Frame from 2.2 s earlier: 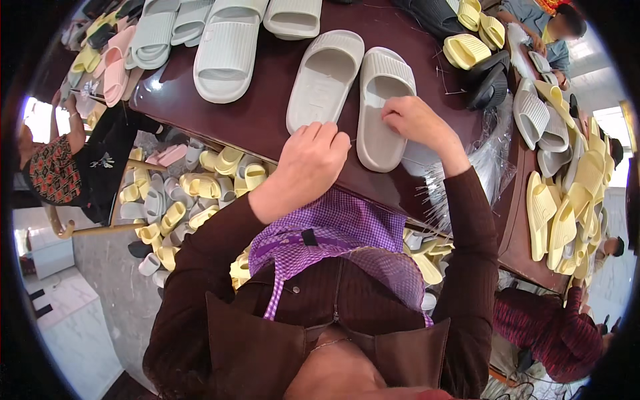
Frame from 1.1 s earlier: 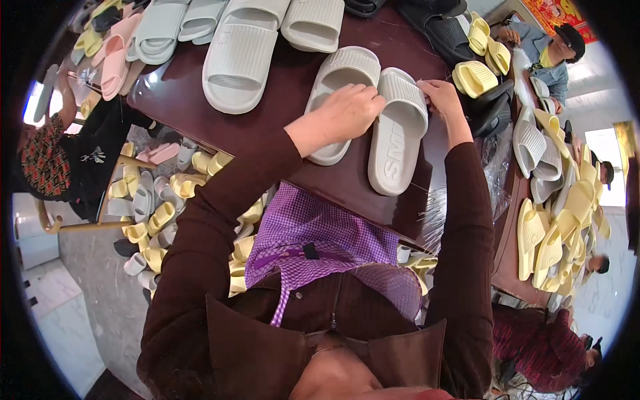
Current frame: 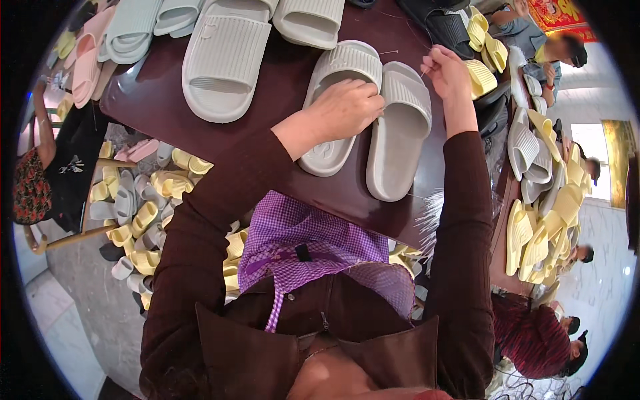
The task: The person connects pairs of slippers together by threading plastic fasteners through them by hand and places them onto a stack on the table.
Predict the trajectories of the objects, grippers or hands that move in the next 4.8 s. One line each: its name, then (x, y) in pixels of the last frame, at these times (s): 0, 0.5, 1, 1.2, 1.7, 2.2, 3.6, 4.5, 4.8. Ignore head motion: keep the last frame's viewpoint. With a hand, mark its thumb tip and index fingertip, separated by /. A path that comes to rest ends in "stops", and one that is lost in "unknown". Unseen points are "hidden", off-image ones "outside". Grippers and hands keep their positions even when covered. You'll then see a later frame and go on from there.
grey ribbed slipper: (340, 102) (339, 103) (365, 101) (370, 118) (381, 147) (379, 129) (368, 125) (380, 153) (385, 141)
grey ribbed slipper: (399, 130) (399, 130) (392, 142) (391, 162) (380, 184) (381, 186) (396, 184) (404, 189) (399, 179)
thin clear plastic fastener: (421, 74) (387, 58) (421, 57) (436, 82) (443, 108) (440, 118) (440, 111) (437, 117) (437, 102)
left hand: (379, 115)/(372, 110) (379, 115)/(374, 109) (385, 100)/(390, 93) (423, 97)/(431, 87) (441, 111)/(438, 110) (441, 126)/(440, 128) (439, 108)/(439, 108) (433, 110)/(437, 115) (427, 86)/(431, 85)
right hand: (432, 48)/(430, 44) (396, 57)/(393, 50) (437, 62)/(434, 58) (446, 84)/(442, 79) (449, 108)/(450, 101) (447, 115)/(451, 108) (440, 120)/(436, 122) (439, 121)/(435, 119) (439, 117)/(438, 110)

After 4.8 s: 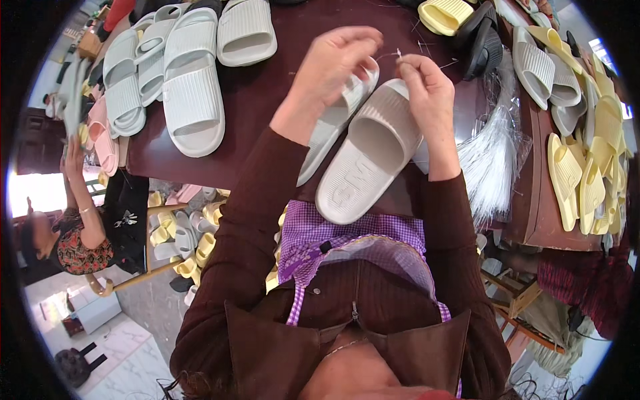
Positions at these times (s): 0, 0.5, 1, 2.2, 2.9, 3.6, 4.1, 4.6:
grey ribbed slipper: (335, 120) (335, 120) (360, 121) (572, 149) (574, 172) stops
grey ribbed slipper: (370, 152) (395, 150) (418, 115) (601, 146) (606, 172) stops
grey ribbed slipper: (246, 30) (246, 30) (246, 30) (248, 29) (308, 78) (376, 99) (389, 124) (400, 149)
grey ribbed slipper: hidden hidden hidden hidden (326, 23) (351, 51) hidden hidden
left hand: (370, 45)/(378, 42) (307, 63)/(312, 65) (309, 57)/(314, 64) (261, 42)/(261, 45) (301, 128)/(300, 101) (367, 179)/(377, 169) unknown
right hand: (406, 69)/(403, 63) (362, 137)/(378, 134) (380, 94)/(397, 100) (589, 152)/(595, 146) (513, 118)/(508, 94) (413, 146)/(409, 147) (420, 167)/(409, 156) (414, 180)/(408, 175)

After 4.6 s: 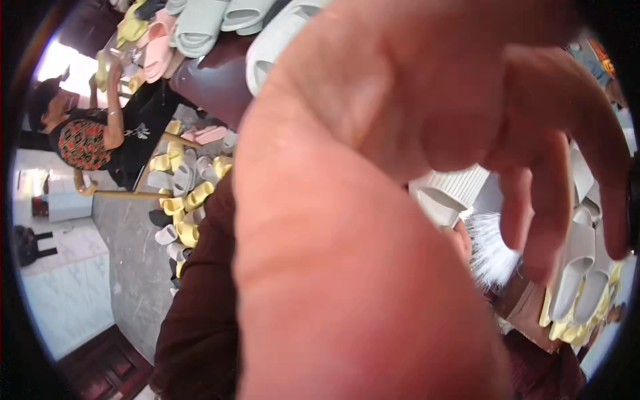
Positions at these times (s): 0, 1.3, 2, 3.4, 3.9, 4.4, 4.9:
grey ribbed slipper: (448, 192) (448, 220) (455, 159) stops
grey ribbed slipper: hidden (342, 96) (409, 134) stops
thin clear plastic fastener: hidden hidden hidden (456, 250) (513, 279) (522, 290) (467, 171)
left hand: (541, 249)/(580, 127) outside (397, 42)/(394, 33) (450, 221)/(459, 212) (455, 258)/(460, 257) (447, 266)/(456, 266) (388, 215)/(397, 214)
right hand: (449, 225)/(444, 218) (508, 283)/(508, 265) (525, 180)/(527, 170) (465, 249)/(470, 254) (530, 288)/(529, 285) (572, 290)/(571, 287) (471, 176)/(472, 172)

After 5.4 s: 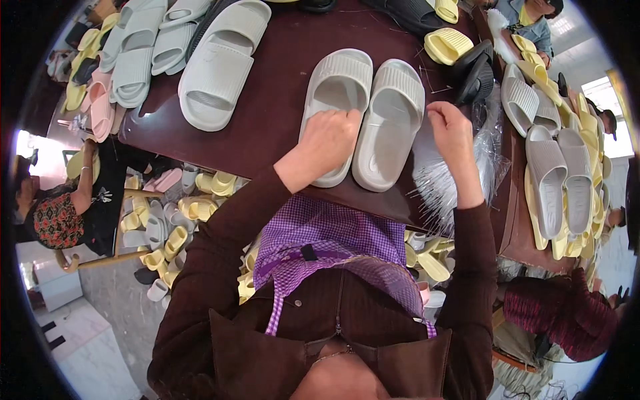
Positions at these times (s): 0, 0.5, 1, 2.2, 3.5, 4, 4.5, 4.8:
grey ribbed slipper: (389, 125) (389, 125) (389, 125) (378, 132) (374, 144) (373, 146) (372, 148) (379, 143)
grey ribbed slipper: (335, 112) (337, 115) (335, 117) (326, 124) (326, 142) (325, 144) (327, 145) (329, 139)
thin clear plastic fastener: (412, 113) (413, 74) (412, 55) (381, 47) (365, 62) (363, 65) (365, 66) (368, 56)
left hand: (349, 127)/(346, 128) (350, 111)/(348, 112) (349, 105)/(353, 102) (377, 49)/(379, 41) (360, 61)/(364, 64) (359, 64)/(362, 69) (366, 64)/(366, 67) (355, 53)/(360, 53)
right hand: (433, 111)/(432, 104) (415, 74)/(423, 77) (414, 62)/(417, 63) (385, 48)/(384, 43) (375, 68)/(374, 60) (372, 70)/(370, 64) (371, 71)/(371, 66) (393, 64)/(393, 56)

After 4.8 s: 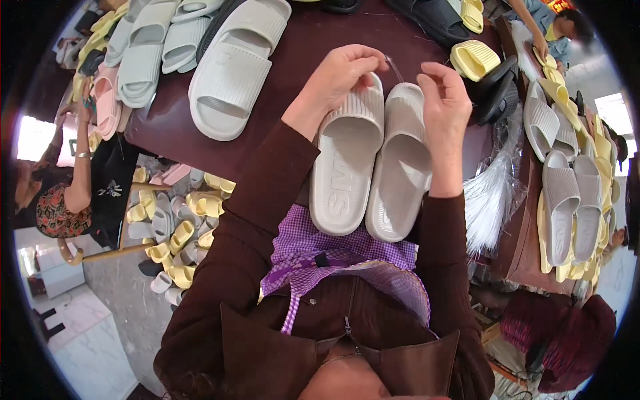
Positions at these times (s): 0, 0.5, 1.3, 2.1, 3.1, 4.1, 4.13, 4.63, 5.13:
grey ribbed slipper: (399, 164) (402, 162) (598, 170) (590, 168) stops
grey ribbed slipper: (347, 156) (347, 150) (579, 154) stops
grey ribbed slipper: (229, 86) (229, 86) (281, 77) (271, 84) (363, 104) (376, 189) (374, 189) (422, 156) (411, 151)
grey ribbed slipper: (256, 28) (256, 28) (344, 41) (337, 51) (347, 57) (286, 99) (271, 88) (301, 87) (365, 113)
left hand: (380, 62)/(384, 63) (335, 57)/(339, 53) (364, 66)/(369, 76) (262, 113)/(255, 98) (314, 142)/(314, 136) (219, 68)/(230, 61) (205, 66)/(215, 58) (293, 9)/(298, 10) (356, 98)/(353, 76)
right hand: (420, 79)/(421, 71) (371, 143)/(390, 145) (593, 148)/(598, 151) (552, 126)/(553, 112) (386, 148)/(378, 154) (447, 239)/(447, 229) (452, 239)/(451, 230) (514, 114)/(515, 104) (456, 248)/(452, 237)

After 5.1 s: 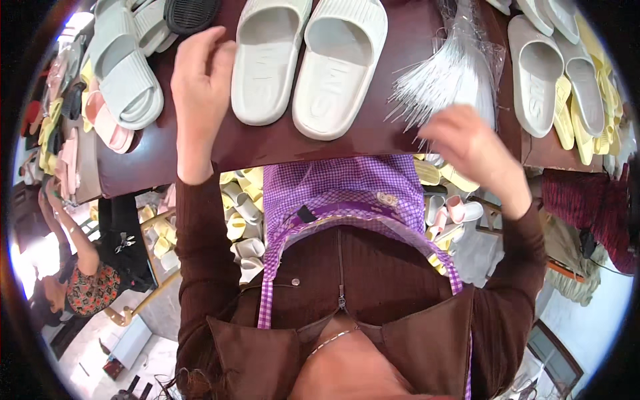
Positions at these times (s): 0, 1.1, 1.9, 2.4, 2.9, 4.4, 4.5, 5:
thin clear plastic fastener: hidden (439, 159) (361, 129) (255, 152) (329, 125) (367, 59) (354, 64) (338, 54)
left hand: (233, 47)/(222, 30) (418, 166)/(422, 162) (326, 141)/(331, 143) (232, 160)/(238, 158) (284, 160)/(286, 152) (307, 125)/(303, 135) (305, 135)/(302, 145) (304, 84)/(303, 85)
right hand: (443, 146)/(429, 135) (489, 139)/(482, 129) (438, 93)/(441, 65) (443, 86)/(437, 60) (376, 113)/(362, 104) (391, 31)/(385, 23) (385, 40)/(378, 30) (374, 47)/(367, 36)

